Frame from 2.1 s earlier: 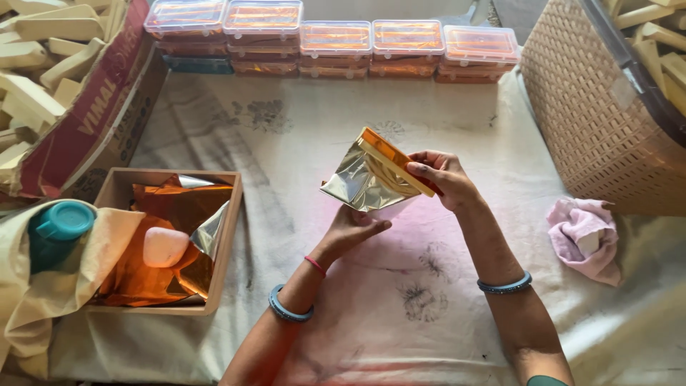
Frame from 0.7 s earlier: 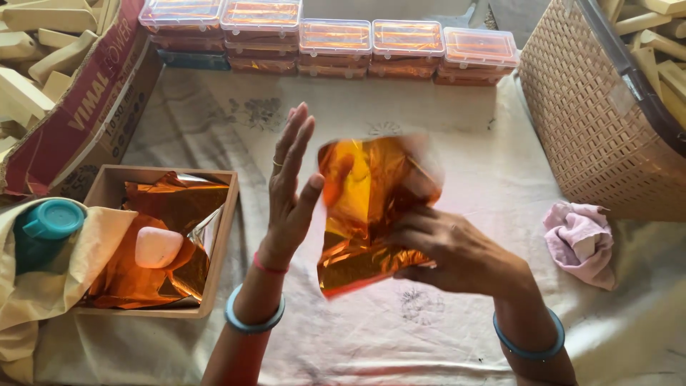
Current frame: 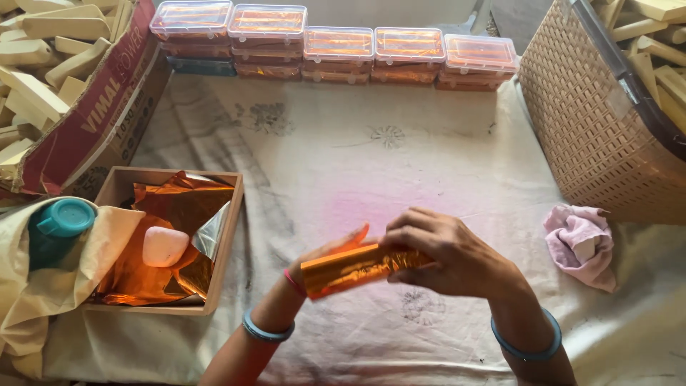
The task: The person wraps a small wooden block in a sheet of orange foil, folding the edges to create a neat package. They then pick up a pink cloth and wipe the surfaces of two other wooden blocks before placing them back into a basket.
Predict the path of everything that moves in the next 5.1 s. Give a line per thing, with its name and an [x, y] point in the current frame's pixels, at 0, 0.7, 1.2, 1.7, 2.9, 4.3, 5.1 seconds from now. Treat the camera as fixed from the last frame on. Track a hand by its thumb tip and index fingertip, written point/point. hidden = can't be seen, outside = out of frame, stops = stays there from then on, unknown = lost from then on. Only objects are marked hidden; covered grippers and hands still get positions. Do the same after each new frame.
wooden block in orange foil: [362, 267] [374, 196] [377, 193] [383, 196] [376, 200] [386, 198] [386, 198]
left hand: [361, 225]/[393, 243] [323, 218]/[365, 223] [329, 200]/[313, 184] [361, 203]/[368, 168] [368, 206]/[370, 180] stops
right hand: [389, 286]/[383, 247] [381, 200]/[384, 187] [388, 198]/[386, 182] [381, 207]/[390, 186] [387, 207]/[389, 184] [414, 241]/[418, 239] [418, 197]/[422, 196]

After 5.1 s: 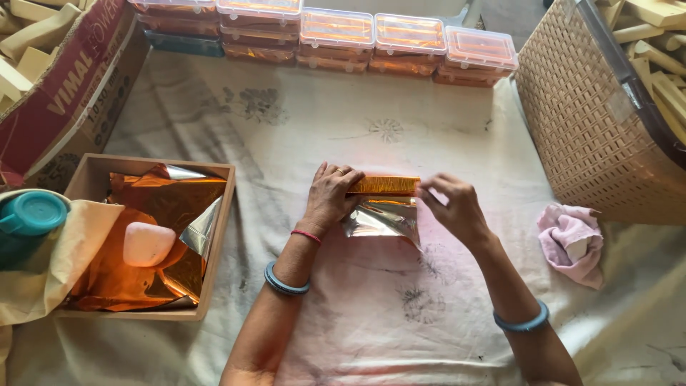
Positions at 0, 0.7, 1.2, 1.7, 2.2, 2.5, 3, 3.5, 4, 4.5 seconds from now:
wooden block in orange foil: [382, 193] [372, 191] [372, 194] [375, 198] [376, 202] [376, 204] [374, 200] [374, 199] [376, 205] [379, 210]
left hand: [366, 199]/[362, 175] [337, 196]/[342, 167] [355, 227]/[356, 227] [352, 210]/[342, 182] [352, 200]/[358, 174] [352, 199]/[358, 176] [348, 199]/[343, 171] [344, 203]/[346, 167] [348, 202]/[351, 180] [349, 204]/[352, 180]
right hand: [416, 194]/[419, 193] [394, 195]/[394, 179] [392, 206]/[392, 178] [393, 199]/[393, 180] [392, 200]/[393, 182] [395, 199]/[391, 183] [396, 203]/[391, 183] [394, 204]/[390, 191] [398, 202]/[398, 180] [406, 201]/[402, 187]

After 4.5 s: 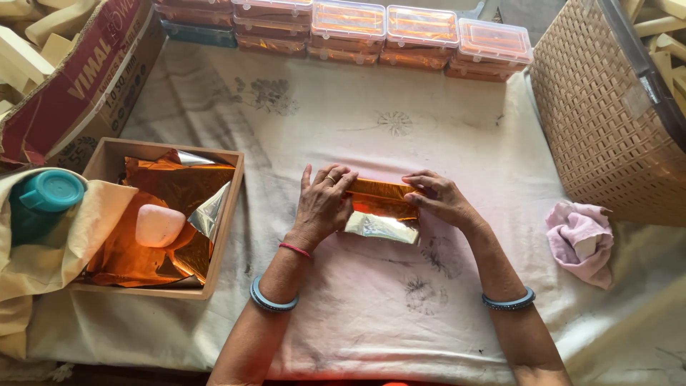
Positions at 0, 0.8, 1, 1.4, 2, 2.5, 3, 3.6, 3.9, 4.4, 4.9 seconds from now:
wooden block in orange foil: [381, 204] [380, 203] [380, 206] [376, 213] [376, 215] [375, 218] [372, 215] [377, 216] [379, 213] stops
left hand: [350, 197]/[354, 173] [348, 211]/[353, 187] [355, 219]/[354, 190] [348, 222]/[345, 204] [350, 224]/[349, 203] [348, 224]/[351, 200] [356, 224]/[359, 192] [367, 218]/[372, 196] [369, 217]/[372, 195] [369, 216]/[371, 196] [371, 232]/[373, 196]
right hand: [408, 196]/[404, 182] [399, 215]/[399, 192] [401, 212]/[400, 198] [399, 227]/[395, 205] [402, 223]/[400, 200] [390, 244]/[386, 203] [391, 243]/[395, 239] [396, 238]/[381, 228] [407, 239]/[401, 231] [401, 228]/[398, 219] [400, 229]/[403, 224]

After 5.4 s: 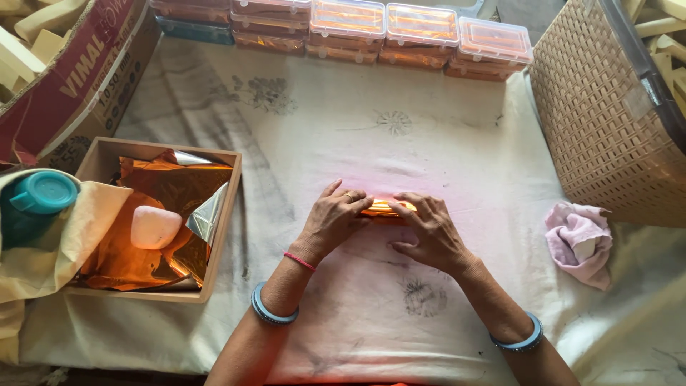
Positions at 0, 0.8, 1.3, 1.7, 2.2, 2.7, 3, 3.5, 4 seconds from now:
wooden block in orange foil: [381, 208] [376, 214] [460, 156] [529, 150] [520, 147] [521, 146] [521, 150] [530, 149] [527, 145]
left hand: [369, 222]/[372, 198] [363, 212]/[359, 191] [352, 198]/[353, 189] [359, 213]/[358, 208] [370, 243]/[364, 234] [365, 242]/[359, 232] [365, 241]/[361, 233] [374, 241]/[368, 232] [411, 172]/[413, 174]
right hand: [394, 244]/[394, 205] [399, 230]/[396, 204] [459, 182]/[475, 165] [523, 167]/[543, 162] [514, 169]/[534, 158] [514, 168]/[539, 159] [512, 177]/[546, 164] [521, 166]/[559, 153] [517, 163]/[543, 149]

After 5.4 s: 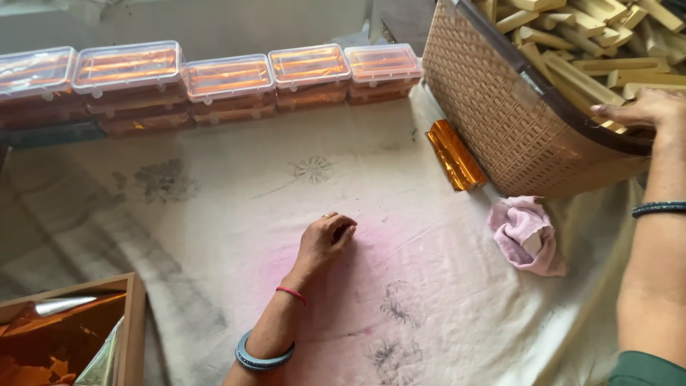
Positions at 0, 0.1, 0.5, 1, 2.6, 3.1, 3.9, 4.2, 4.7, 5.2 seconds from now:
grooved wooden block: hidden hidden hidden hidden hidden [394, 221] [359, 211] [359, 197] [357, 197] [355, 204]
grooved wooden block: hidden hidden hidden hidden hidden [382, 268] [373, 252] stops
pink cloth: [525, 234] [525, 234] [525, 234] [525, 234] [525, 234] [525, 234] [525, 234] [549, 233] [530, 247] [374, 212]
left hand: [352, 228]/[353, 225] [353, 228]/[353, 226] [353, 228]/[354, 227] [354, 227]/[353, 226] [357, 226]/[357, 223] [357, 226]/[358, 212] [330, 227]/[326, 202] [338, 213]/[331, 210] [341, 217]/[330, 197] [345, 227]/[333, 215]

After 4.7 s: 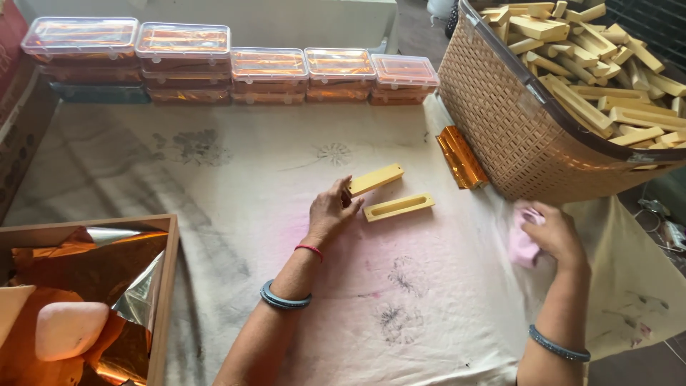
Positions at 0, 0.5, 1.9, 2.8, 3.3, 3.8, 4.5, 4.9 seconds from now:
pink cloth: [525, 234] [394, 186] [386, 190] [380, 196] [386, 195] [374, 197] [393, 193] [372, 199]
left hand: [358, 196]/[350, 178] [362, 205]/[352, 193] [352, 188]/[354, 188] [355, 205]/[356, 180] [358, 203]/[355, 179] [359, 201]/[358, 175] stops
right hand: [522, 224]/[526, 209] [388, 179]/[389, 163] [386, 181]/[387, 164] [379, 189]/[375, 177] [375, 194]/[376, 177] [372, 193]/[376, 194] [386, 185]/[394, 184] [364, 201]/[368, 200]

